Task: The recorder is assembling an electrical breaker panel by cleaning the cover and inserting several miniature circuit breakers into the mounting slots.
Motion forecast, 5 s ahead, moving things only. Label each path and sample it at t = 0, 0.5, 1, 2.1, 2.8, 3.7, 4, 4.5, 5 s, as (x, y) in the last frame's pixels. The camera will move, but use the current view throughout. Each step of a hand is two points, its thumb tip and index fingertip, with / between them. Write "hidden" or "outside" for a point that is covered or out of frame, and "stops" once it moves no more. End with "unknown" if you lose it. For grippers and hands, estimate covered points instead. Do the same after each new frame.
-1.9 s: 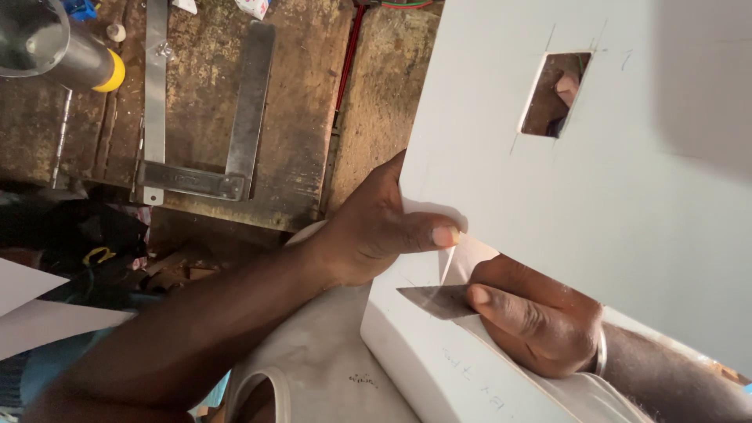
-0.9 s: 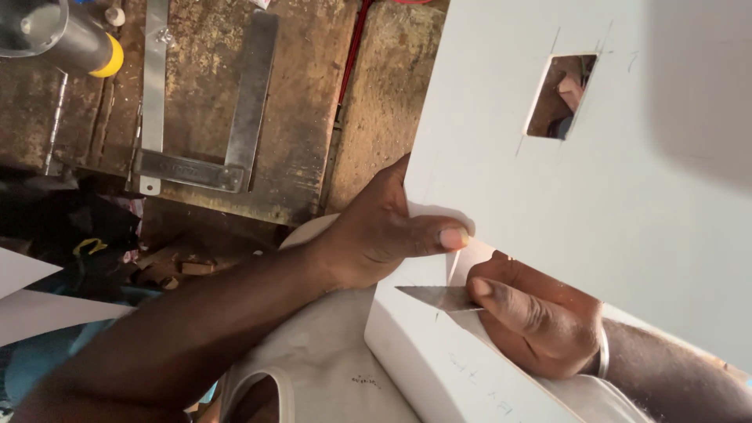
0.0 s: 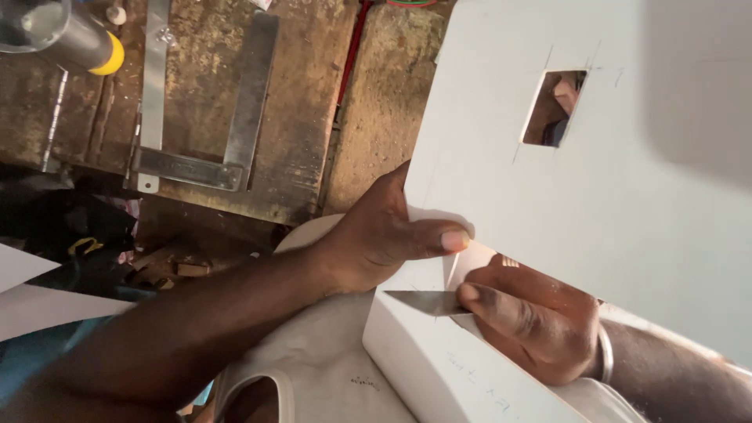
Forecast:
white plastic breaker panel cover: (599, 243) (604, 243) (607, 248) (602, 245) (616, 242) (618, 247) (618, 247) (624, 256) (619, 254)
flat steel knife blade: (435, 302) (427, 307) (435, 307) (422, 311) hidden (489, 244) (483, 253) (467, 272) (463, 260)
left hand: (467, 237)/(475, 168) (464, 238)/(481, 168) (460, 241)/(483, 169) (458, 244)/(480, 170) (466, 244)/(488, 172) (443, 248)/(480, 170) (450, 251)/(483, 171) (464, 256)/(480, 172) (457, 249)/(481, 165)
right hand: (451, 295)/(459, 279) (447, 305)/(449, 281) (451, 315)/(458, 292) (448, 320)/(442, 293) (488, 317)/(480, 295) (530, 274)/(520, 260) (528, 272)/(520, 253) (501, 299)/(503, 298) (496, 284)/(492, 270)

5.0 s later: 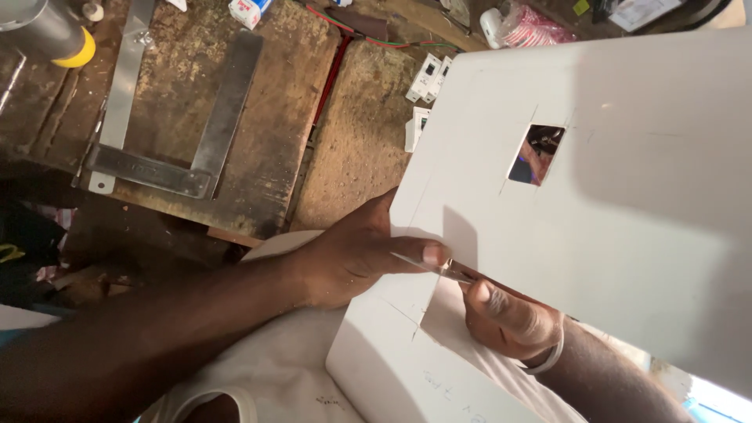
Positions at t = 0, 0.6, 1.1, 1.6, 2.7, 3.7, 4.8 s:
white plastic breaker panel cover: (570, 266) (563, 261) (564, 260) (562, 258) (551, 258) (556, 254) (536, 255)
flat steel knife blade: (444, 271) (442, 271) (445, 266) (451, 260) (454, 266) (457, 254) (531, 286)
left hand: (449, 257)/(457, 191) (440, 256)/(456, 195) (431, 264)/(458, 206) (426, 262)/(454, 202) (424, 260)/(447, 198) (423, 254)/(449, 201) (417, 302)/(430, 178)
right hand: (470, 293)/(472, 279) (467, 283)/(471, 270) (475, 286)/(469, 274) (475, 283)/(473, 281) (484, 283)/(470, 226) (499, 286)/(471, 259) (557, 302)/(523, 301)

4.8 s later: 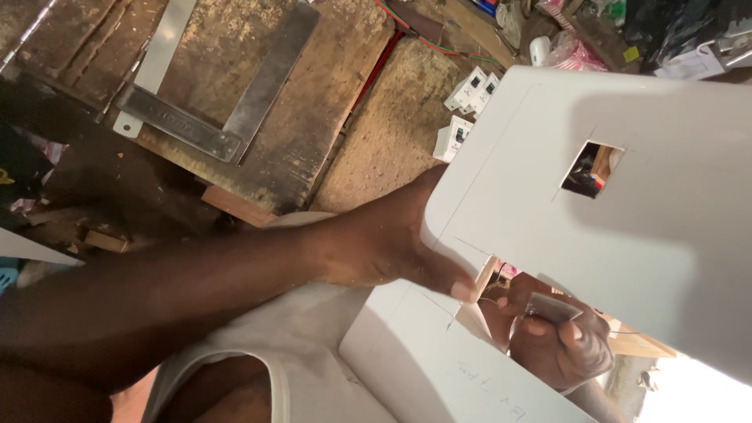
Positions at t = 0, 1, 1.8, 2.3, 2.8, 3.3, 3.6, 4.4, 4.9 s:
white plastic breaker panel cover: (599, 275) (610, 244) (632, 265) (629, 272) (621, 276) (612, 278) (609, 278) (614, 279) (603, 279)
flat steel knife blade: (552, 310) (503, 268) (517, 287) (533, 308) (513, 296) (496, 295) (492, 295) (508, 289) (494, 289)
left hand: (475, 296)/(489, 182) (448, 199)/(480, 139) (491, 217)/(507, 152) (485, 211)/(507, 160) (488, 218)/(506, 170) (496, 220)/(501, 173) (491, 221)/(504, 175) (483, 218)/(503, 182) (486, 224)/(501, 179)
right hand: (575, 331)/(541, 323) (482, 273)/(479, 229) (570, 251)/(536, 243) (605, 317)/(565, 297) (555, 299)/(540, 264) (541, 295)/(527, 255) (534, 292)/(524, 255) (554, 285)/(539, 260) (534, 283)/(530, 255)

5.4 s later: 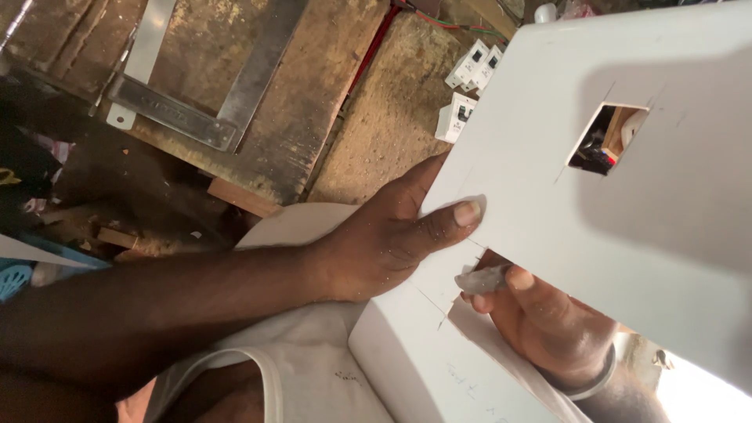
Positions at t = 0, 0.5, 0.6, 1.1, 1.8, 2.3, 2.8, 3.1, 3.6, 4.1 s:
flat steel knife blade: (484, 280) (482, 279) (483, 278) (492, 281) (500, 282) (481, 281) (473, 282) (483, 286) (495, 284) (521, 284)
left hand: (476, 206)/(496, 161) (480, 200)/(492, 157) (482, 199)/(491, 155) (479, 195)/(496, 157) (475, 198)/(497, 160) (484, 195)/(492, 156) (484, 193)/(494, 151) (476, 194)/(498, 153) stops
right hand: (525, 269)/(525, 240) (527, 270)/(519, 239) (527, 269)/(511, 238) (505, 278)/(489, 257) (545, 285)/(522, 254) (526, 274)/(503, 254) (517, 271)/(492, 259) (537, 278)/(493, 281) (548, 275)/(517, 248) (564, 264)/(523, 267)

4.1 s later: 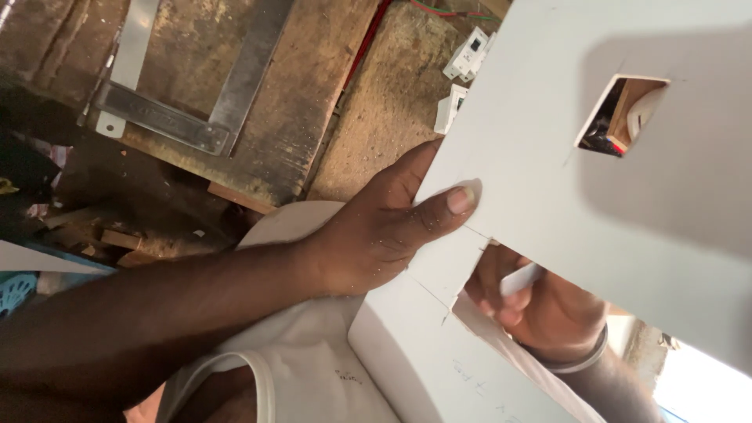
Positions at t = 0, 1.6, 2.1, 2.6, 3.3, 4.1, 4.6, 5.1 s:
white plastic breaker panel cover: (616, 253) (570, 357) (576, 388) (534, 322) (469, 286) (419, 191) (440, 183) (549, 249)
flat steel knife blade: (521, 278) hidden hidden hidden (466, 52) (395, 84) stops
left hand: (467, 192)/(493, 150) (398, 246)/(430, 233) (399, 318)/(473, 311) (351, 202)/(383, 153) (316, 245)/(320, 172) (257, 148)/(259, 153) (274, 134)/(265, 127) (393, 133)/(380, 138)

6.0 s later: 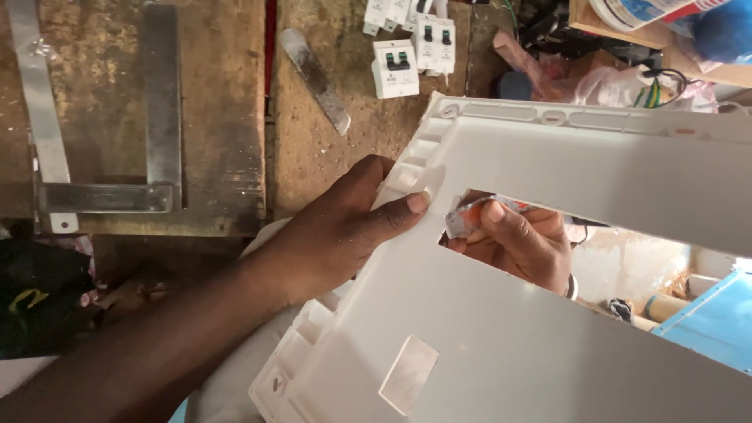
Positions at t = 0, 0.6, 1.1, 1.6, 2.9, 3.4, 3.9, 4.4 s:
white plastic breaker panel cover: (558, 317) (546, 308) (543, 307) (538, 306) (542, 306) (537, 303) stops
small silver and orange scraper blade: (472, 216) (461, 213) (465, 214) (458, 215) (469, 212) (457, 209) (453, 208) (479, 211)
left hand: (422, 200)/(412, 190) (412, 198)/(399, 188) (408, 199)/(396, 189) (407, 200)/(394, 182) (407, 198)/(398, 184) (407, 198)/(389, 194) stops
right hand: (501, 208)/(481, 205) (473, 210)/(452, 209) (487, 202)/(466, 179) (467, 205)/(458, 198) (484, 206)/(457, 203) (464, 207)/(449, 202) (457, 208)/(445, 208) (491, 204)/(471, 195)

